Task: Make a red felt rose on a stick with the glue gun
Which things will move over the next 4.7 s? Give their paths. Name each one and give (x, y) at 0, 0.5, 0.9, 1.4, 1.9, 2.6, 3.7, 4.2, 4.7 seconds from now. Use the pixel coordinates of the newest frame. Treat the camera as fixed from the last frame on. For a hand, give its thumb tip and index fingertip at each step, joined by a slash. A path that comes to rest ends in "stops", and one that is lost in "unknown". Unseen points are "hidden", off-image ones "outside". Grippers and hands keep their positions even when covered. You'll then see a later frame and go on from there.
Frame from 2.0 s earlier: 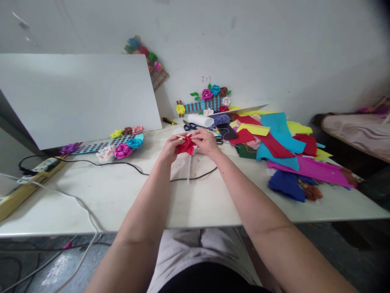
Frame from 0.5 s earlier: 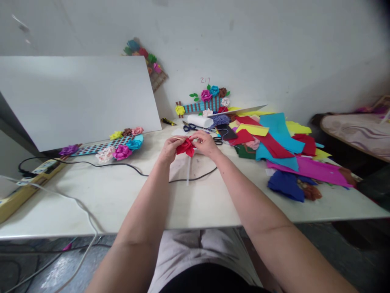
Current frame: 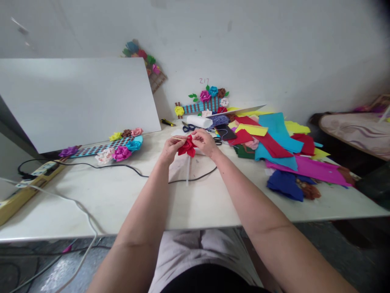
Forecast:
thin wooden skewer: (185, 139) (185, 139) (186, 139) (188, 141) (194, 140) (191, 140) (195, 139) (197, 140) (198, 142)
right hand: (194, 142)/(193, 142) (192, 146)/(192, 143) (192, 140)/(191, 141) (192, 143)/(188, 143) (191, 141)/(186, 140) (191, 141)/(186, 139) (191, 141)/(187, 140) stops

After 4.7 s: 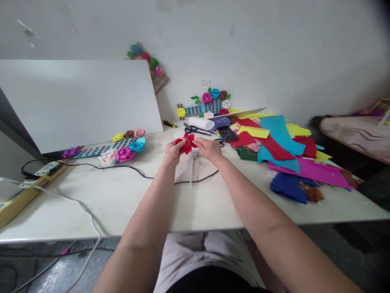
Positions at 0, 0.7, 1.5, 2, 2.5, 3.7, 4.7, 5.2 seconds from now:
white hot glue gun: (189, 158) (189, 158) (191, 153) (215, 134) (210, 135) (207, 137) stops
thin wooden skewer: (202, 144) (218, 147) (231, 158) stops
left hand: (188, 140)/(185, 141) (182, 138)/(180, 139) (180, 138)/(178, 140) stops
right hand: (195, 143)/(193, 141) (214, 143)/(213, 145) (201, 158)/(202, 150) (207, 139)/(210, 142) (204, 144)/(207, 146) stops

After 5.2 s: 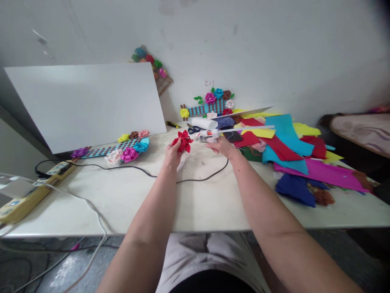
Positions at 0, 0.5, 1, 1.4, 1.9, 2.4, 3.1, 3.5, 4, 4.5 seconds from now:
red fabric rose: (183, 142) (183, 142) (179, 140) (185, 141) (188, 143) (189, 144) (191, 145) (191, 145) stops
white hot glue gun: (209, 136) (211, 133) (208, 144) (196, 152) (194, 158) stops
left hand: (182, 138)/(181, 139) (182, 138)/(180, 139) (177, 136)/(175, 138) (184, 137)/(182, 138) (188, 139)/(186, 139) (189, 140)/(188, 140) (190, 139)/(189, 141) (188, 138)/(188, 142) (189, 140)/(187, 140) (191, 143)/(190, 142)
right hand: (206, 146)/(211, 146) (207, 143)/(212, 143) (210, 149)/(209, 143) (204, 154)/(202, 149) (201, 142)/(198, 136) (195, 145)/(193, 140) stops

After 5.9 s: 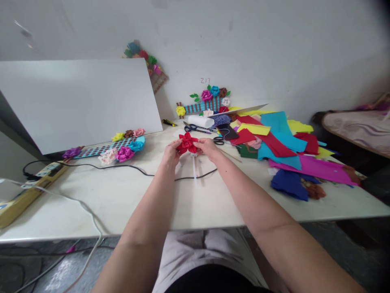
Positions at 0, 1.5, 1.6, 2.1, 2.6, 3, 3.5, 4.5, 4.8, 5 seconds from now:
left hand: (181, 141)/(181, 140) (186, 136)/(187, 142) (185, 136)/(186, 141) (181, 134)/(182, 140) (182, 135)/(183, 140) (184, 136)/(184, 142) (185, 137)/(185, 142) (186, 137)/(186, 142) stops
right hand: (192, 144)/(195, 145) (192, 144)/(194, 145) (194, 142)/(194, 144) (187, 149)/(192, 149) (194, 137)/(195, 141) (199, 130)/(200, 133) (203, 133)/(204, 136) (196, 141)/(195, 142) stops

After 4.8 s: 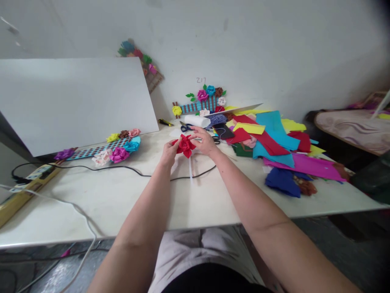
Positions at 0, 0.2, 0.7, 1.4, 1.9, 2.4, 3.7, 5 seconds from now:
right hand: (192, 141)/(189, 141) (190, 141)/(189, 143) (196, 132)/(197, 135) (192, 135)/(193, 137) (208, 125)/(207, 133) (191, 133)/(197, 139) (190, 143)/(190, 147) (205, 128)/(208, 134)

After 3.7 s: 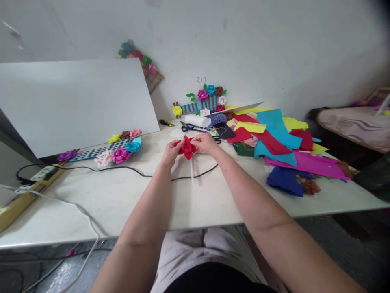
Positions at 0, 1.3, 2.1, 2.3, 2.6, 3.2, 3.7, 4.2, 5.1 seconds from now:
right hand: (191, 143)/(191, 146) (205, 127)/(208, 133) (189, 146)/(187, 147) (192, 139)/(191, 142) (202, 125)/(203, 129) (194, 140)/(194, 142) (192, 145)/(197, 146) (193, 143)/(195, 145) (192, 142)/(193, 145)

